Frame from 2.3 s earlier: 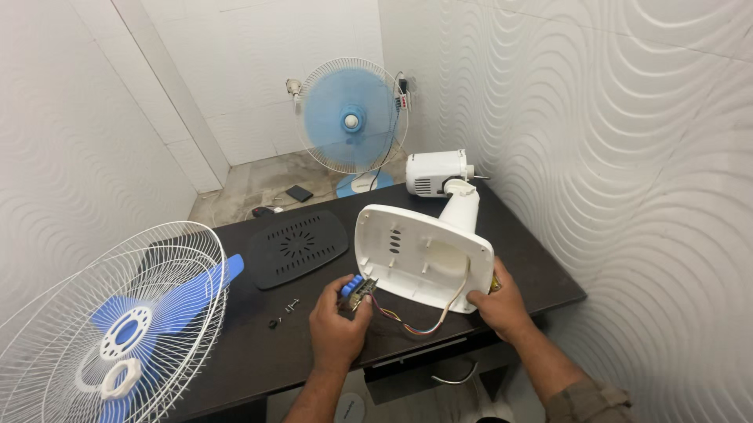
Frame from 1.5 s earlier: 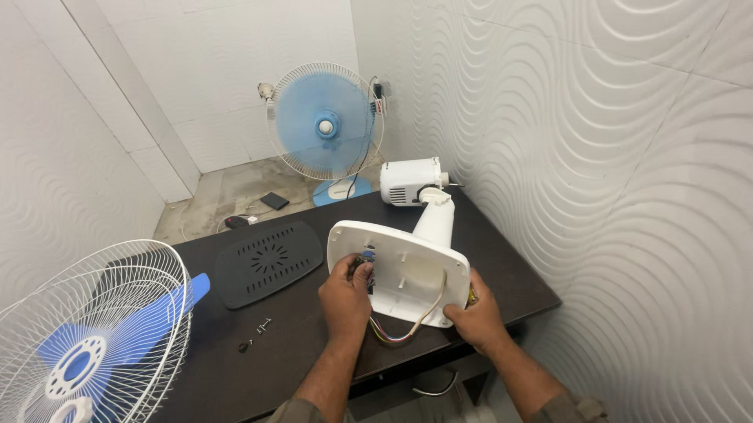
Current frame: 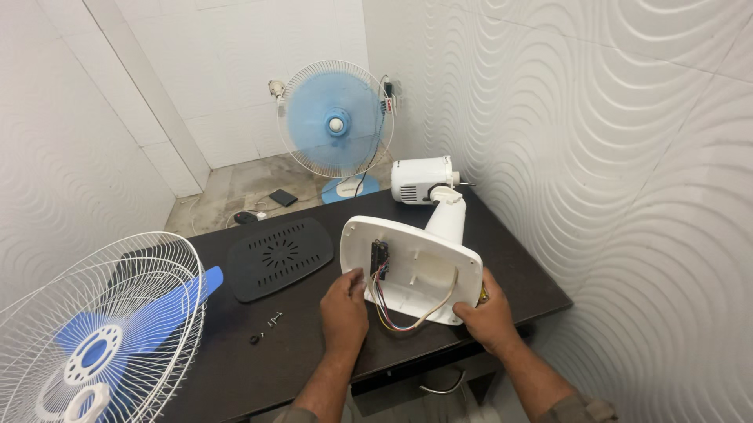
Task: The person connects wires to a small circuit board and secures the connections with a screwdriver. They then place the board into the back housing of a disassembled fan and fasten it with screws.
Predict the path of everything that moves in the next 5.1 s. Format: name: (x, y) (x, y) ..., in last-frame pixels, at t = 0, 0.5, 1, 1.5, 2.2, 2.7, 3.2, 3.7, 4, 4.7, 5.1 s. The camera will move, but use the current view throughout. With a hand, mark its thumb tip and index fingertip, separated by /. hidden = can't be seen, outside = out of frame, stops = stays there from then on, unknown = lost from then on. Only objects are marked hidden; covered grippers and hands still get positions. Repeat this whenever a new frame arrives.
yellow-handled screwdriver: (484, 294) (484, 297) (484, 295) (486, 292) (500, 284) (494, 315) (436, 336) (362, 339) (375, 328) (373, 330) (374, 335)
left hand: (362, 282)/(359, 270) (378, 283)/(372, 283) (377, 285)/(373, 282) (377, 318)/(366, 305) (251, 339)/(244, 326) (267, 339)/(255, 328) (263, 337)/(259, 331) (261, 335)/(258, 331) (261, 334)/(257, 331) (334, 319)/(336, 309) (340, 327)/(338, 322)
right hand: (456, 307)/(460, 272) (458, 307)/(463, 269) (457, 307)/(462, 274) (449, 298)/(469, 280) (477, 301)/(496, 271) (454, 325)/(472, 305) (413, 344)/(421, 330) (359, 374)/(357, 359) (372, 350)/(356, 318) (378, 352)/(358, 324) (373, 360)/(356, 329)

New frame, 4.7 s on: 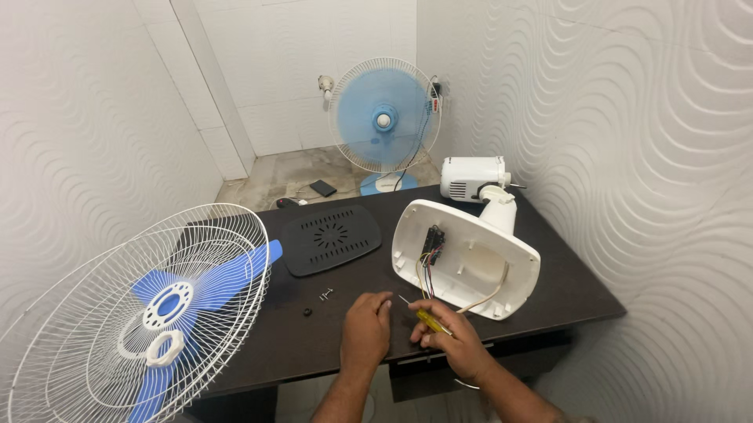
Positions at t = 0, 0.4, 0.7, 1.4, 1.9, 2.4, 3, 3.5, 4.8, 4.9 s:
yellow-handled screwdriver: (425, 316) (425, 321) (438, 331) (506, 315) (624, 277) (527, 287) (544, 299) stops
left hand: (388, 301)/(389, 292) (392, 310)/(390, 305) (388, 310)/(388, 304) (384, 308)/(384, 300) (373, 301)/(373, 292) (378, 306)/(380, 301) (402, 300)/(401, 295) (421, 283)/(421, 275) (468, 286)/(468, 289) (469, 281)/(469, 284)
right hand: (429, 338)/(410, 309) (423, 345)/(407, 313) (431, 355)/(423, 315) (517, 339)/(485, 299) (707, 299)/(613, 262) (494, 299)/(518, 263) (520, 306)/(528, 268) (518, 308)/(528, 268) (510, 302)/(528, 268) (506, 302)/(526, 268)

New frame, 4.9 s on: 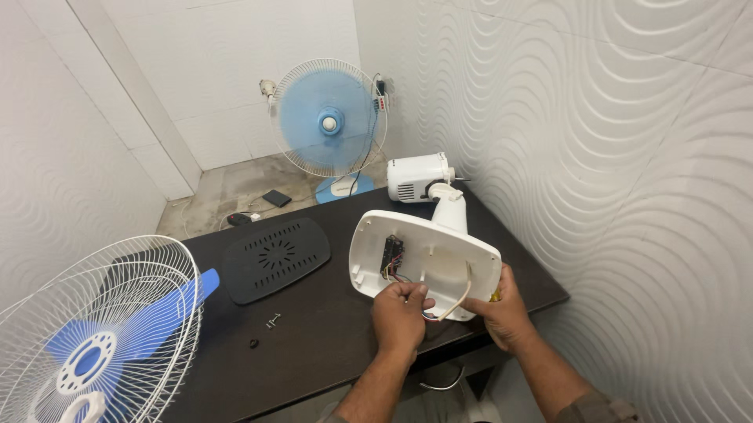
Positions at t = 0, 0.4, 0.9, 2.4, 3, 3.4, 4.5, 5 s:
yellow-handled screwdriver: (495, 296) (495, 297) (498, 292) (493, 294) (497, 294) (498, 294) (527, 292) (439, 372)
left hand: (424, 287)/(425, 289) (426, 290)/(426, 292) (449, 329)/(447, 331) (452, 323)/(445, 321) (394, 312)/(389, 318) (397, 316)/(391, 318) (376, 302)/(378, 299) (377, 302)/(378, 299)
right hand: (464, 302)/(480, 265) (464, 290)/(483, 264) (463, 286)/(487, 264) (458, 289)/(485, 266) (462, 289)/(487, 265) (463, 290)/(488, 265) (488, 284)/(532, 270) (415, 370)/(421, 348)

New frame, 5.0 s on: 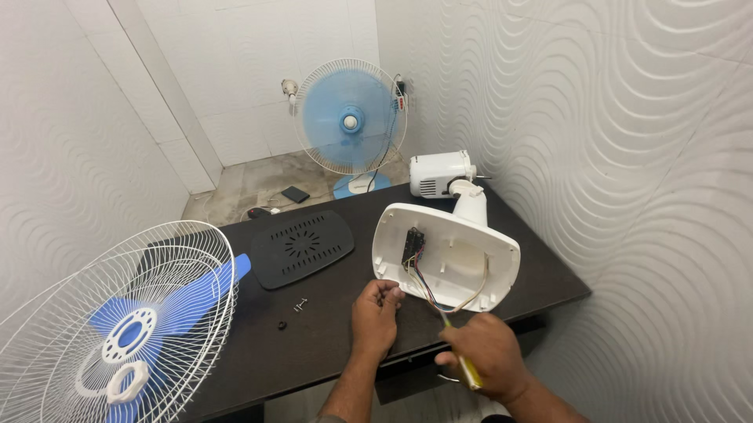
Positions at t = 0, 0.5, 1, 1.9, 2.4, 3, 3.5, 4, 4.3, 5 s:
yellow-handled screwdriver: (461, 355) (432, 306) (438, 290) stops
small metal screw: hidden hidden (400, 285) hidden hidden hidden (405, 270) stops
left hand: (398, 288)/(399, 286) (397, 287)/(399, 286) (401, 289)/(400, 286) (402, 283)/(399, 284) (396, 291)/(398, 285) (400, 279)/(400, 273) (408, 272)/(403, 267) stops
right hand: (438, 353)/(444, 332) (414, 318)/(427, 289) (435, 293)/(432, 281) stops

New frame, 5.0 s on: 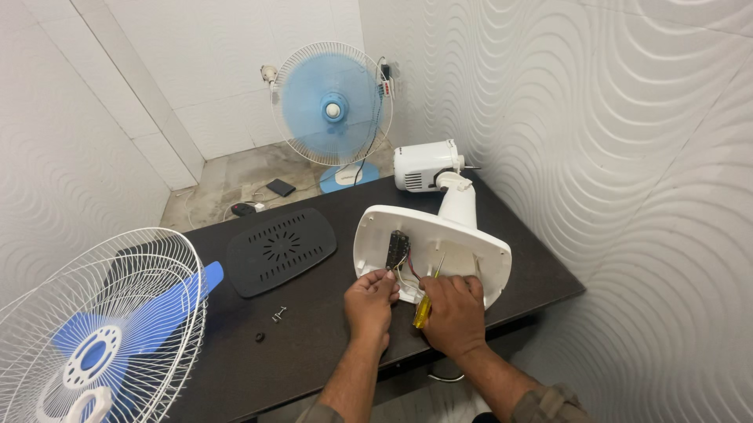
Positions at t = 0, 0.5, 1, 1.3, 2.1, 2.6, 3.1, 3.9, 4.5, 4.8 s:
yellow-handled screwdriver: (428, 296) (427, 297) (428, 297) (427, 297) (426, 308) (404, 345) (392, 325) (387, 310) stops
left hand: (391, 274)/(391, 273) (393, 274)/(392, 270) (396, 274)/(394, 271) (395, 277)/(393, 272) (380, 321)/(374, 319) (386, 320)/(378, 314) (397, 365)/(380, 301) (383, 341)/(373, 305) (379, 341)/(376, 315) (379, 343)/(379, 317)
right hand: (424, 297)/(423, 283) (423, 297)/(423, 285) (425, 297)/(424, 286) (425, 297)/(425, 285) (414, 304)/(423, 295) (403, 345)/(396, 331) (393, 344)/(381, 318) (380, 313)/(383, 316) (379, 316)/(382, 326) (380, 317)/(379, 318)

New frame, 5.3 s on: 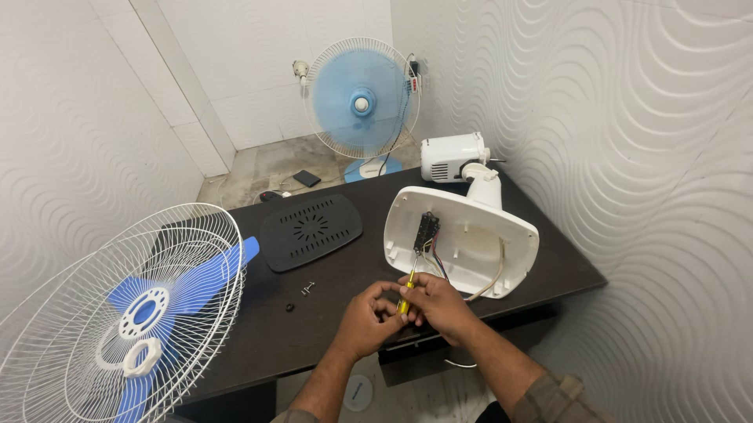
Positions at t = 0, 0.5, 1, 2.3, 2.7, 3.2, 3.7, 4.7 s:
left hand: (405, 317)/(402, 292) (406, 321)/(402, 291) (409, 321)/(403, 295) (411, 331)/(412, 289) (414, 332)/(413, 290) stops
right hand: (403, 289)/(397, 286) (406, 287)/(400, 281) (407, 282)/(408, 287) (415, 276)/(408, 279) stops

